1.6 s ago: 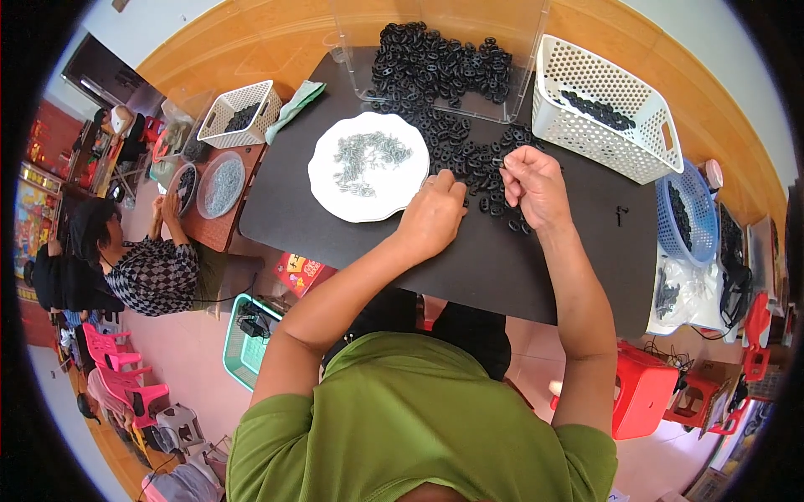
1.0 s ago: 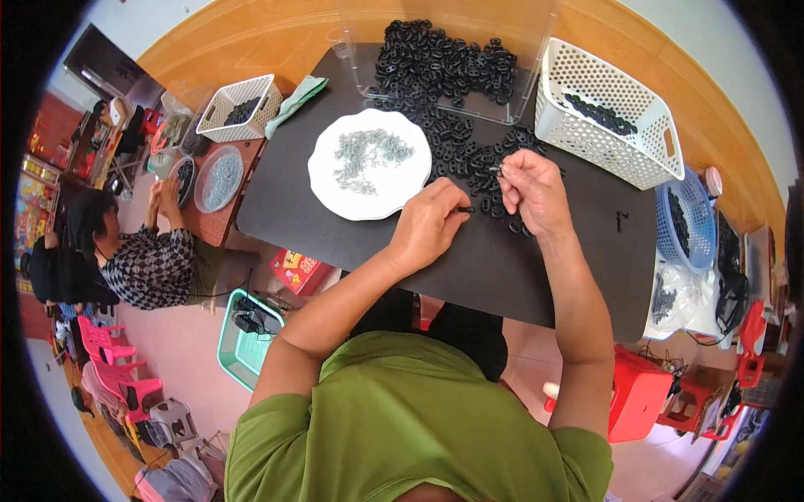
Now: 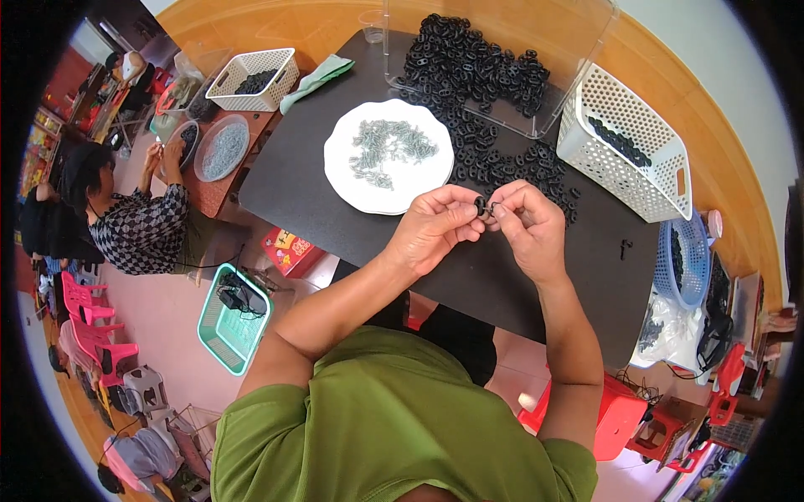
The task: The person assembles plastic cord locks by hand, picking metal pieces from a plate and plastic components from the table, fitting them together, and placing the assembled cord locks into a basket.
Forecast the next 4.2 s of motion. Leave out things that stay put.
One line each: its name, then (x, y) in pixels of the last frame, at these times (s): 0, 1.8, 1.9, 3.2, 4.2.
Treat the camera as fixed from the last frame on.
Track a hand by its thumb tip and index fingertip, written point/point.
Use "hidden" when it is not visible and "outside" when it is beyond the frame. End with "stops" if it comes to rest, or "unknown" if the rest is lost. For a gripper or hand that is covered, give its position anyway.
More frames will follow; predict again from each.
black oval cord lock housing: (480, 206) (485, 222) (485, 222) (487, 210) hidden
left hand: (469, 206)/(479, 201) (479, 224)/(493, 213) (479, 224)/(493, 213) (476, 203)/(487, 199) (482, 255)/(483, 250)
right hand: (496, 209)/(502, 214) (489, 231)/(489, 214) (488, 231)/(489, 214) (482, 226)/(486, 198) (504, 201)/(504, 192)

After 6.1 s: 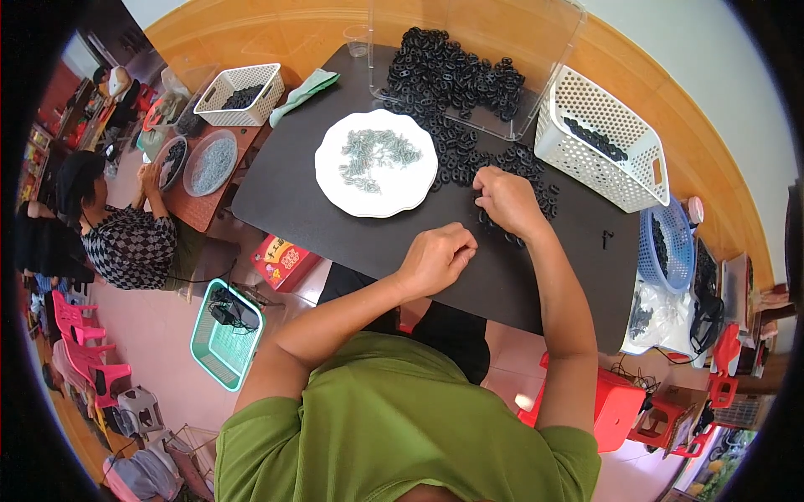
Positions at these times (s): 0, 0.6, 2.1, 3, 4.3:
left hand: (470, 253)/(469, 247) (468, 251)/(468, 246) (399, 168)/(398, 171) stops
right hand: (481, 200)/(486, 195) (478, 204)/(483, 198) (472, 192)/(472, 183) (474, 193)/(475, 188) (474, 195)/(476, 189)

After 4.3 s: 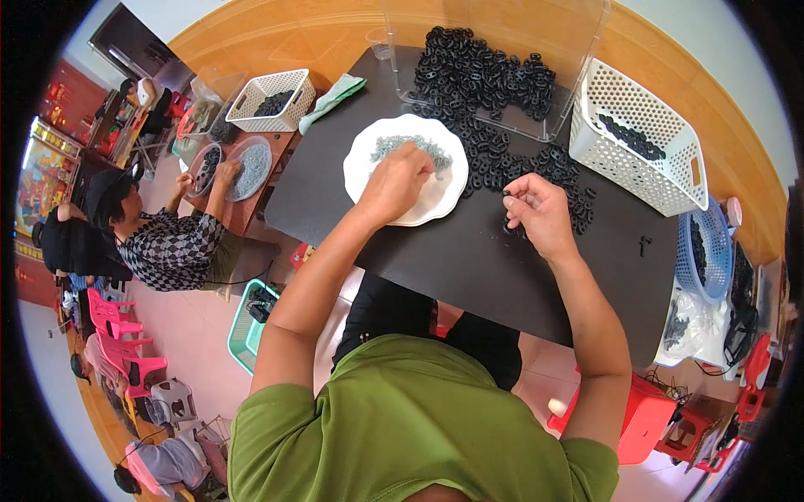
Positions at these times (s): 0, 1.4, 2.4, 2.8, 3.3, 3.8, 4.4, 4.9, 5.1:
black cord lock plunger: (506, 192) (508, 192) (508, 191) (503, 193) (493, 206) (492, 206) (496, 202) (525, 183) (530, 181)
small metal spring: hidden hidden hidden hidden (485, 208) (485, 206) (491, 201) (518, 182) (516, 182)
left hand: (424, 174)/(423, 173) (418, 176)/(425, 174) (423, 179)/(420, 180) (449, 191)/(449, 189) (479, 202)/(483, 204) (480, 204)/(484, 207) (487, 201)/(487, 207) (475, 222)/(482, 211) (499, 242)/(505, 228)
right hand: (506, 201)/(507, 194) (508, 199)/(509, 193) (508, 199)/(509, 193) (504, 200)/(505, 198) (494, 207)/(496, 212) (492, 210)/(497, 217) (495, 208)/(502, 217) (527, 186)/(529, 194) (534, 182)/(536, 191)

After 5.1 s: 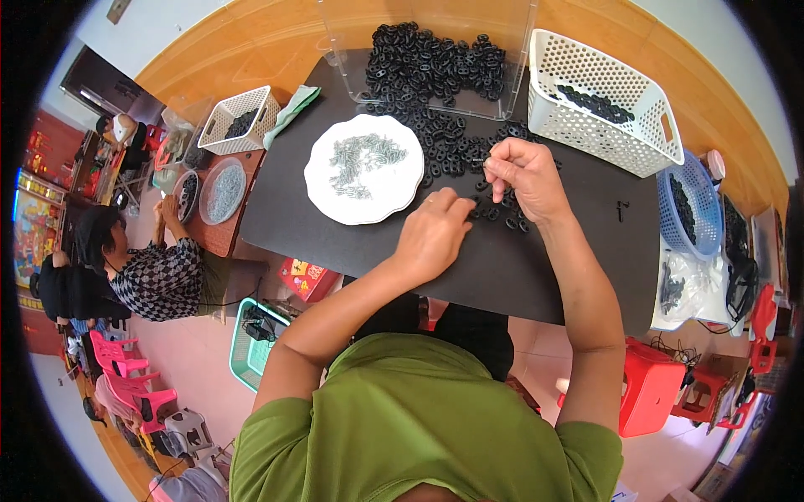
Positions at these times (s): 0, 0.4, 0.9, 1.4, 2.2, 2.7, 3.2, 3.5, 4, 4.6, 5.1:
black cord lock plunger: (486, 161) (487, 158) (472, 167) (464, 183) (462, 174) (464, 183) (463, 189) (461, 187) (459, 186) (458, 194) (456, 205)
small metal spring: (472, 164) (468, 166) (464, 167) hidden hidden (457, 186) hidden hidden hidden hidden hidden
black oval cord lock housing: (475, 213) (475, 216) (467, 197) (456, 193) (444, 180) (448, 190) (448, 190) (451, 189) (451, 189) (452, 194) (450, 206)
left hand: (466, 226)/(469, 212) (467, 224)/(468, 214) (459, 204)/(457, 200) (444, 190)/(450, 196) (440, 185)/(439, 178) (442, 193)/(445, 186) (444, 194)/(445, 187) (449, 198)/(454, 183) (445, 195)/(451, 180) (445, 192)/(451, 189) (448, 201)/(449, 206)
right hand: (490, 161)/(493, 170) (489, 159)/(493, 166) (476, 169)/(479, 176) (468, 187)/(471, 192) (468, 176)/(464, 179) (469, 189)/(471, 192) (468, 194)/(473, 196) (466, 194)/(473, 197) (464, 193)/(468, 197) (460, 199)/(453, 180) (456, 212)/(446, 196)

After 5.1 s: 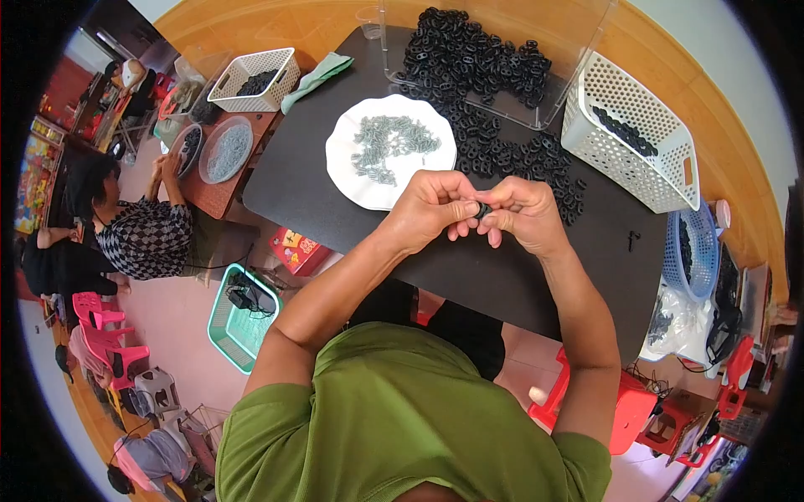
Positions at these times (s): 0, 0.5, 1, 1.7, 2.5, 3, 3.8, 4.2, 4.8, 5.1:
left hand: (478, 204)/(479, 209) (487, 204)/(497, 203) (477, 253)/(479, 248) (472, 258)/(475, 253) (470, 246)/(471, 244) (463, 241)/(465, 239) (466, 242)/(464, 239) (472, 258)/(470, 250) (462, 280)/(462, 273) (434, 262)/(434, 255)
right hand: (485, 216)/(478, 199) (544, 182)/(539, 164) (579, 155)/(579, 145) (482, 191)/(483, 179) (491, 184)/(497, 184) (510, 164)/(519, 169) (549, 144)/(552, 148) (543, 161)/(547, 163) (528, 171)/(531, 167) (515, 138)/(515, 131)

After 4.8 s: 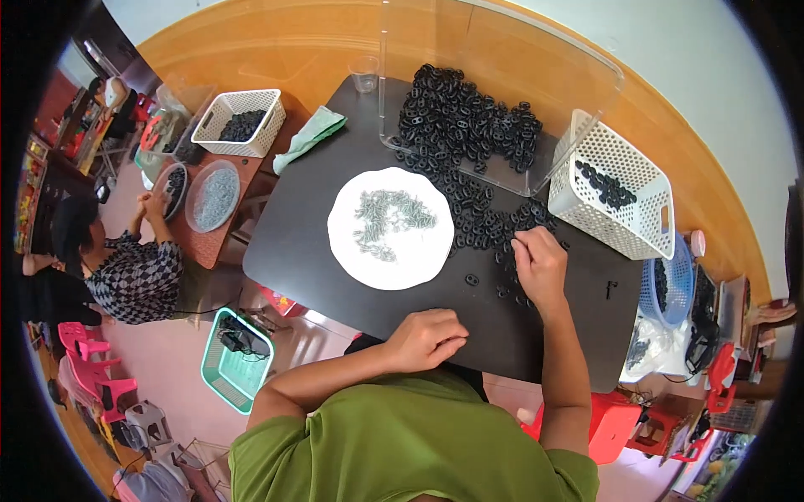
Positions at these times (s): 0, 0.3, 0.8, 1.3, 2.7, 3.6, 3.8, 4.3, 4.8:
black cord lock plunger: hidden hidden hidden (488, 189) (497, 258) (502, 257) (503, 257) (493, 262) (432, 241)
left hand: (459, 342)/(460, 336) (434, 328)/(434, 321) (435, 321)/(435, 315) (434, 321)/(433, 314) (419, 277)/(417, 276) (413, 230)/(410, 226) (413, 230)/(407, 226) (413, 237)/(412, 233) (410, 242)/(411, 238)
right hand: (518, 240)/(521, 237) (506, 208)/(507, 200) (488, 173)/(492, 161) (487, 198)/(494, 187) (501, 265)/(501, 260) (502, 263)/(504, 257) (502, 263)/(505, 258) (493, 267)/(494, 263) (438, 245)/(434, 240)

